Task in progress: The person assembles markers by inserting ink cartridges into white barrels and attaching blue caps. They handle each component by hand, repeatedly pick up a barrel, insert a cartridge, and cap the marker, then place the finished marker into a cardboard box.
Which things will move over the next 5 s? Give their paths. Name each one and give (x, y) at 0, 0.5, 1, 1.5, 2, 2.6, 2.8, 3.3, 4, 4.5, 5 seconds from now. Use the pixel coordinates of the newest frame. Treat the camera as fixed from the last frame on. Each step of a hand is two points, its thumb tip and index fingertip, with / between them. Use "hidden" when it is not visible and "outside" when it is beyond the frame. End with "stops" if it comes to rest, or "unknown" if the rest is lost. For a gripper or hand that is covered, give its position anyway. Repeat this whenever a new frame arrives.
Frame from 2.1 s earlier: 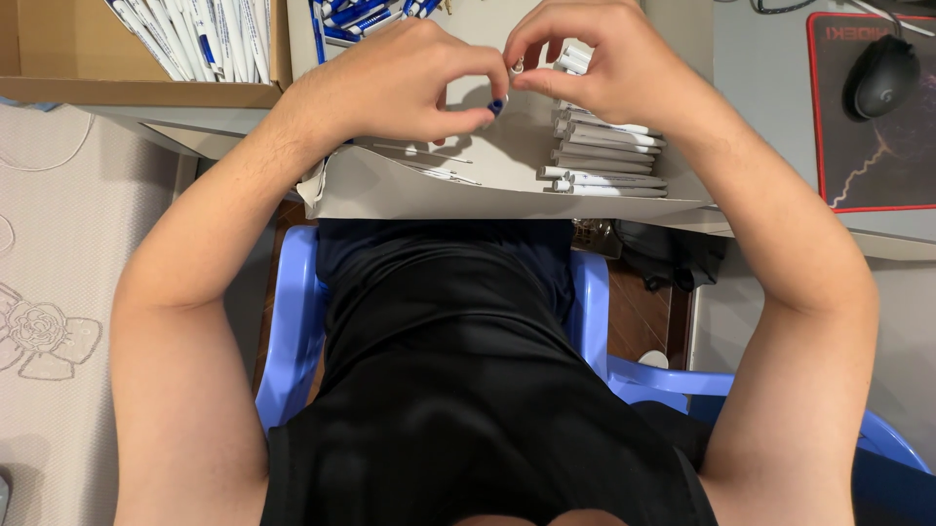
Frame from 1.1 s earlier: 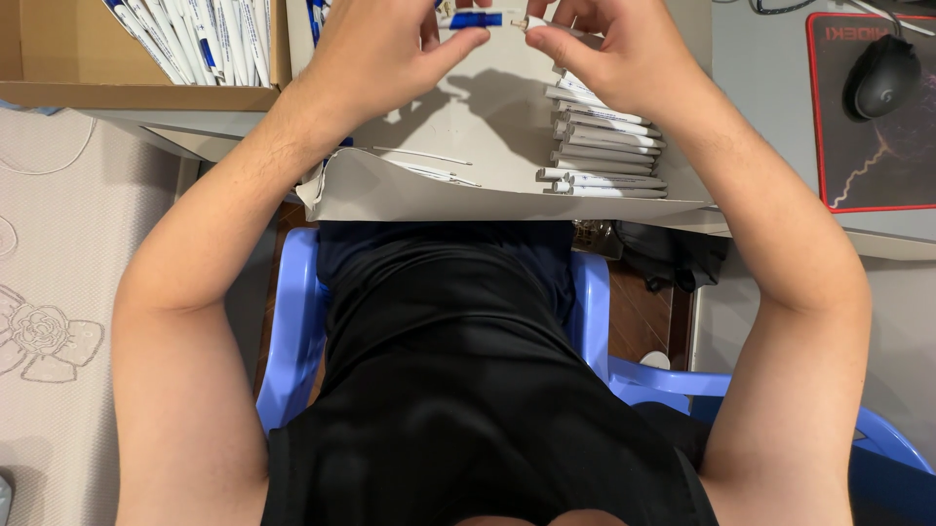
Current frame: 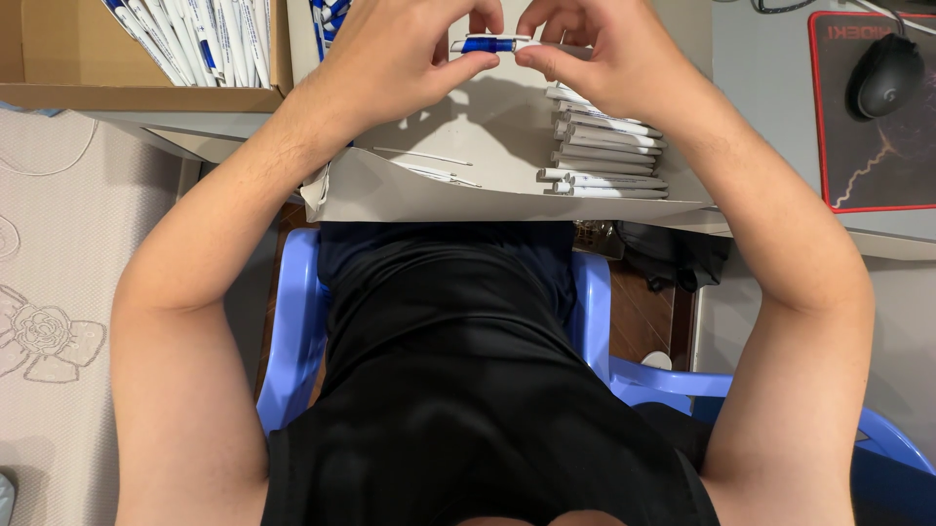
blue pen cap: (487, 44) (487, 60) (517, 41) (522, 43) hidden hidden hidden (471, 83) (469, 93) hidden hidden
white pen barrel: (566, 51) (568, 61) (583, 50) (599, 56) (551, 57) (545, 82) (546, 78) (543, 85) (540, 96) stops
left hand: (489, 59)/(482, 40) (497, 75)/(493, 60) (523, 53)/(518, 15) (537, 54)/(529, 17) (489, 58)/(466, 50) (490, 77)/(463, 72) (482, 70)/(459, 71) (492, 92)/(467, 77) (493, 104)/(468, 87) (489, 90)/(464, 90) (491, 95)/(467, 89)
right hand: (518, 55)/(529, 33) (511, 70)/(531, 57) (564, 59)/(573, 51) (566, 45)/(566, 39) (594, 63)/(586, 55) (581, 79)/(570, 100) (577, 94)/(573, 80) (587, 73)/(592, 129) (580, 89)/(575, 125) (569, 106)/(570, 103) (573, 107)/(568, 110)

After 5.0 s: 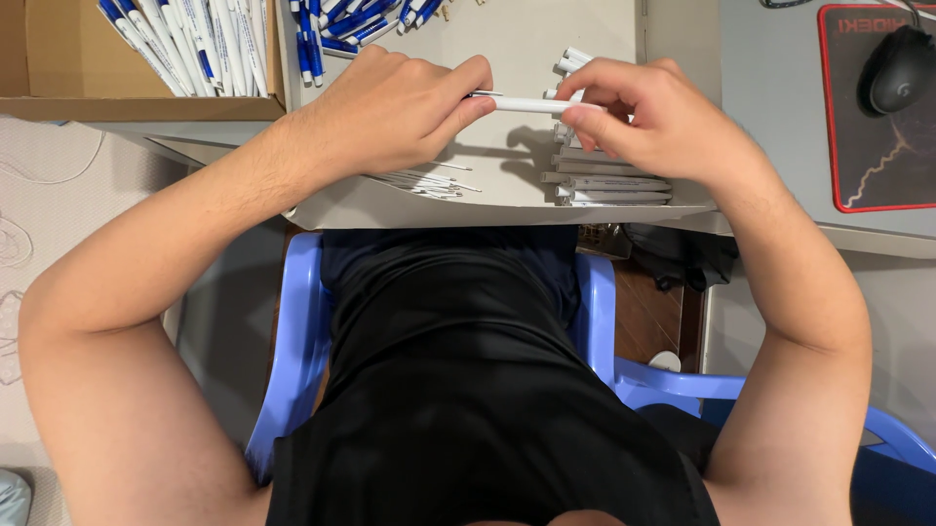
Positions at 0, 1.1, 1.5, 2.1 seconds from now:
right hand: (569, 113)/(566, 116) (564, 123)/(565, 114) (572, 109)/(566, 136) (572, 113)/(561, 132)

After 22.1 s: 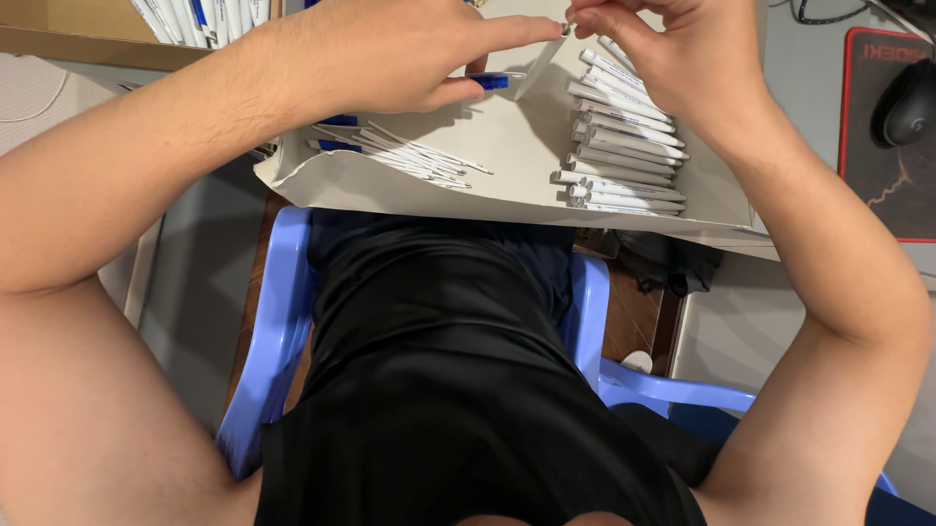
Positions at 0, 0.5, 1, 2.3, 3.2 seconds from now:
blue pen cap: (487, 82) (486, 77) (484, 84) hidden outside
white pen barrel: (541, 63) (540, 61) (538, 60) (539, 63) outside
left hand: (476, 85)/(548, 32) (475, 87)/(549, 28) (472, 90)/(548, 25) (559, 47)/(545, 41) (516, 16)/(439, 33)

